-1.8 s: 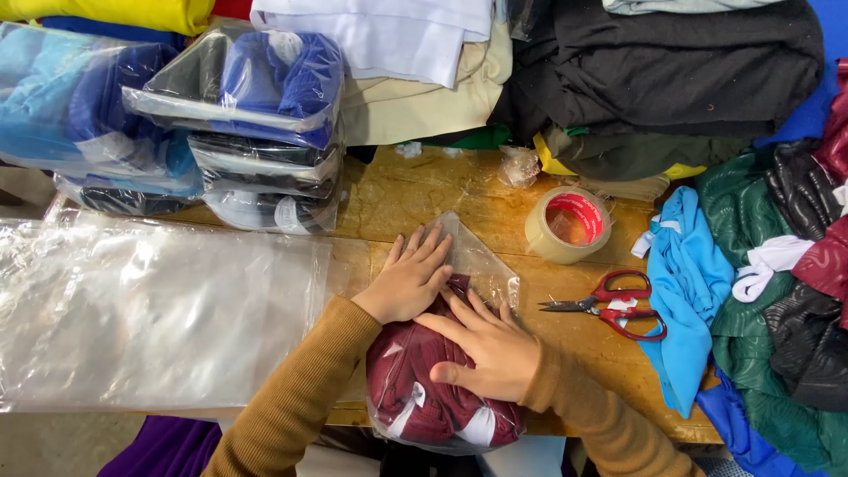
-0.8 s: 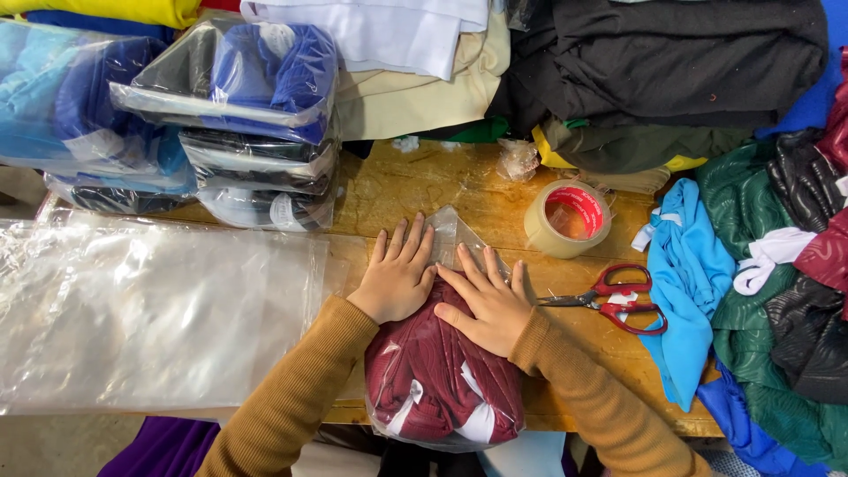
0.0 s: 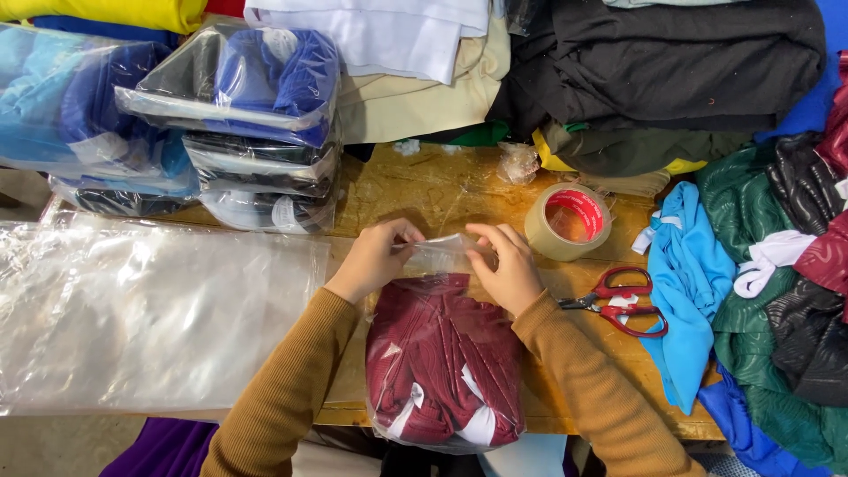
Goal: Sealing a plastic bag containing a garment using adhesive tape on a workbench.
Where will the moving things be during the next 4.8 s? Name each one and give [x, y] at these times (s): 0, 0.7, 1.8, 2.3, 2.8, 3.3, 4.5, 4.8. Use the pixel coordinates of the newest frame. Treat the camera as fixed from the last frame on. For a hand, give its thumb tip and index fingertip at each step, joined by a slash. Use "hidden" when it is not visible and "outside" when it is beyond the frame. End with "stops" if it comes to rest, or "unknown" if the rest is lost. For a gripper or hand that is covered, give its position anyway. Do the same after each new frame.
left hand: [415, 253]/[421, 241] [384, 257]/[393, 249] [431, 273]/[433, 258] [427, 276]/[423, 255] [429, 276]/[423, 254] [430, 275]/[424, 254] [409, 256]/[404, 233] [403, 260]/[403, 248]
right hand: [471, 253]/[469, 229] [485, 277]/[459, 266] [472, 261]/[477, 248] [483, 264]/[487, 255] [492, 259]/[494, 255] [500, 266]/[493, 252] [456, 265]/[454, 253] [462, 269]/[459, 252]

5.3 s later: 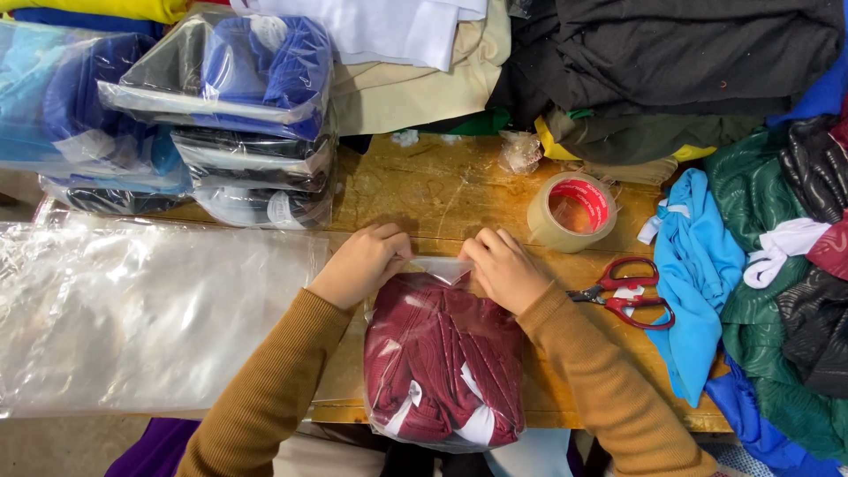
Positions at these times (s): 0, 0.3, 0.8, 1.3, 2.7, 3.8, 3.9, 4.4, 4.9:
left hand: [401, 263]/[400, 258] [402, 261]/[402, 265] [378, 272]/[393, 270] [407, 254]/[403, 260] [381, 290]/[402, 290] [425, 291]/[426, 278] [422, 289]/[421, 275] [423, 285]/[426, 277] [444, 324]/[432, 285]
right hand: [477, 266]/[470, 260] [488, 274]/[472, 274] [502, 286]/[474, 278] [486, 279]/[479, 276] [491, 295]/[470, 294] [463, 292]/[468, 286] [464, 289]/[468, 285] [475, 285]/[471, 285] [479, 290]/[476, 294]

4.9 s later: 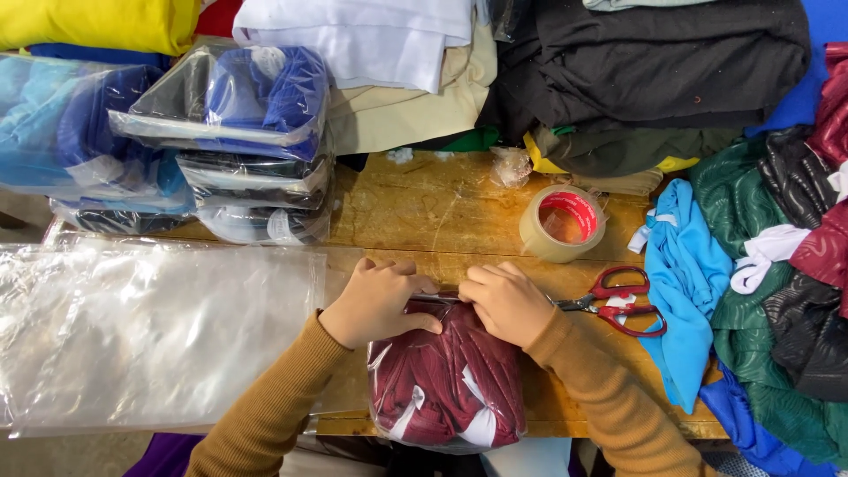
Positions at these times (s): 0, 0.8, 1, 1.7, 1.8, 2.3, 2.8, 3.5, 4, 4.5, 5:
left hand: [440, 334]/[428, 296] [436, 328]/[427, 293] [431, 322]/[423, 297] [400, 270]/[402, 254] [400, 271]/[402, 254] [402, 279]/[407, 264] [395, 278]/[396, 280] [420, 286]/[399, 274] [402, 263]/[396, 265] [398, 276]/[405, 282] [417, 271]/[413, 274]
right hand: [474, 300]/[471, 304] [456, 364]/[457, 278] [460, 367]/[464, 293] [462, 272]/[455, 258] [462, 265]/[456, 256] [465, 271]/[461, 261] [476, 281]/[476, 288] [471, 284]/[474, 281] [476, 276]/[474, 272] [488, 284]/[471, 285] [471, 285]/[459, 273]

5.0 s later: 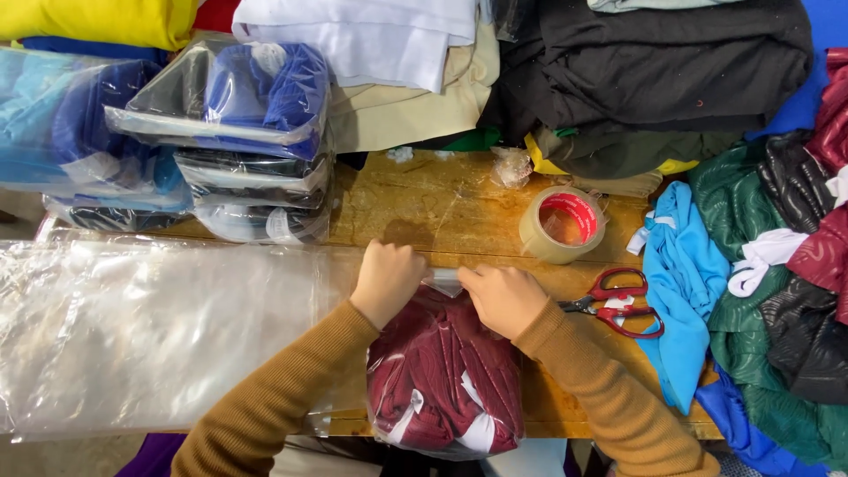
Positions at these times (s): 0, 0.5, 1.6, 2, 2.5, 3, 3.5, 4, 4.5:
left hand: [415, 271]/[411, 274] [423, 280]/[417, 260] [383, 306]/[397, 298] [427, 295]/[412, 283] [420, 297]/[422, 289] [424, 296]/[421, 296] [454, 370]/[447, 303] [446, 370]/[436, 307] [448, 370]/[441, 302]
right hand: [469, 285]/[457, 273] [455, 277]/[453, 266] [475, 287]/[452, 269] [461, 293]/[461, 288] [464, 301]/[461, 286] [461, 307]/[459, 297] [459, 304]/[455, 300] [435, 356]/[451, 308] [447, 348]/[451, 278]

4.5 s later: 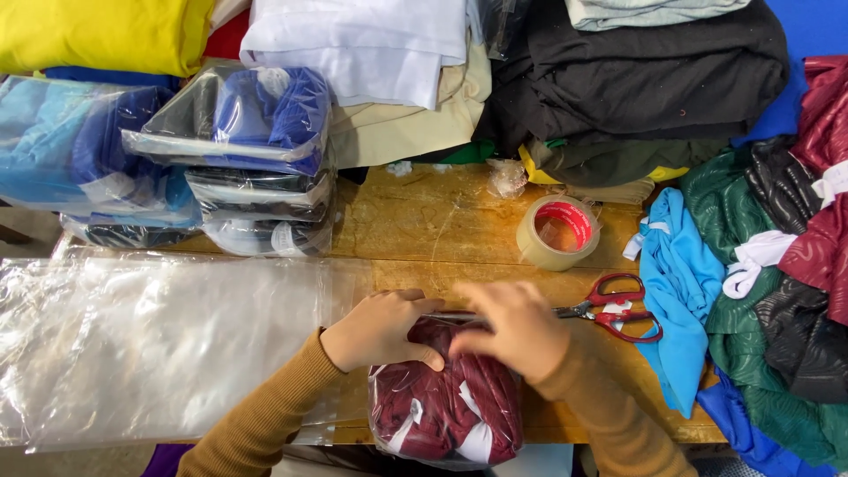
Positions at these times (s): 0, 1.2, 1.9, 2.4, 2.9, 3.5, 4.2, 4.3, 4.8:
left hand: [449, 376]/[442, 309] [442, 375]/[431, 319] [442, 374]/[433, 318] [442, 375]/[432, 318] [441, 374]/[434, 318] [440, 376]/[434, 290] [445, 374]/[431, 304] [443, 374]/[433, 307] [446, 369]/[435, 310]
right hand: [448, 354]/[451, 286] [545, 235]/[536, 224] [551, 224]/[543, 229] [552, 223]/[542, 227] [507, 250]/[500, 231] [462, 299]/[462, 302] [456, 307]/[456, 316] [457, 307]/[457, 315] [456, 323]/[462, 326]

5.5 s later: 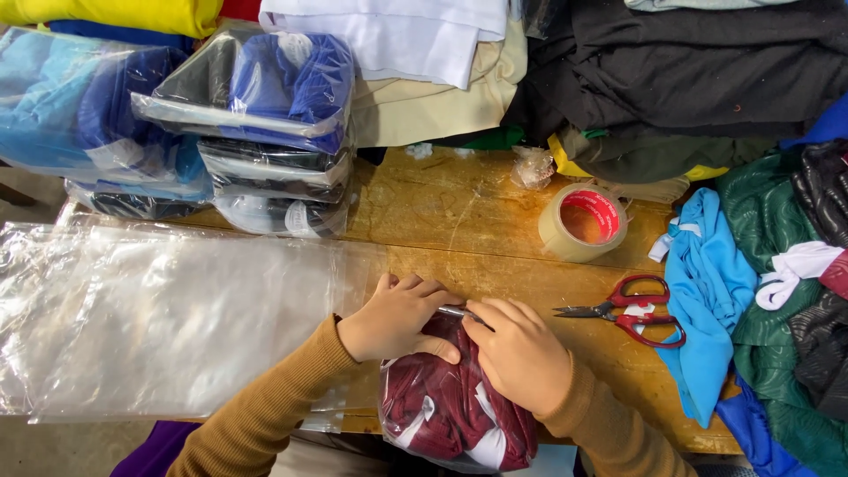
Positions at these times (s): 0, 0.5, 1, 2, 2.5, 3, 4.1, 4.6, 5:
clear plastic bag with maroon garment: [458, 387] [458, 387] [459, 386] [457, 385] [453, 328] [480, 286] [469, 267] [445, 246] [474, 244]
left hand: [459, 362]/[464, 300] [464, 363]/[456, 303] [465, 365]/[460, 303] [450, 356]/[437, 298] [425, 307]/[419, 253] [441, 355]/[453, 328] [435, 337]/[453, 326] [378, 267]/[388, 269] [437, 277]/[444, 255]
right hand: [481, 343]/[465, 323] [507, 304]/[476, 289] [511, 299]/[481, 303] [499, 319]/[490, 310] [493, 298]/[492, 258] [524, 236]/[527, 224] [537, 239]/[543, 203] [524, 249]/[561, 191] [455, 313]/[474, 276]

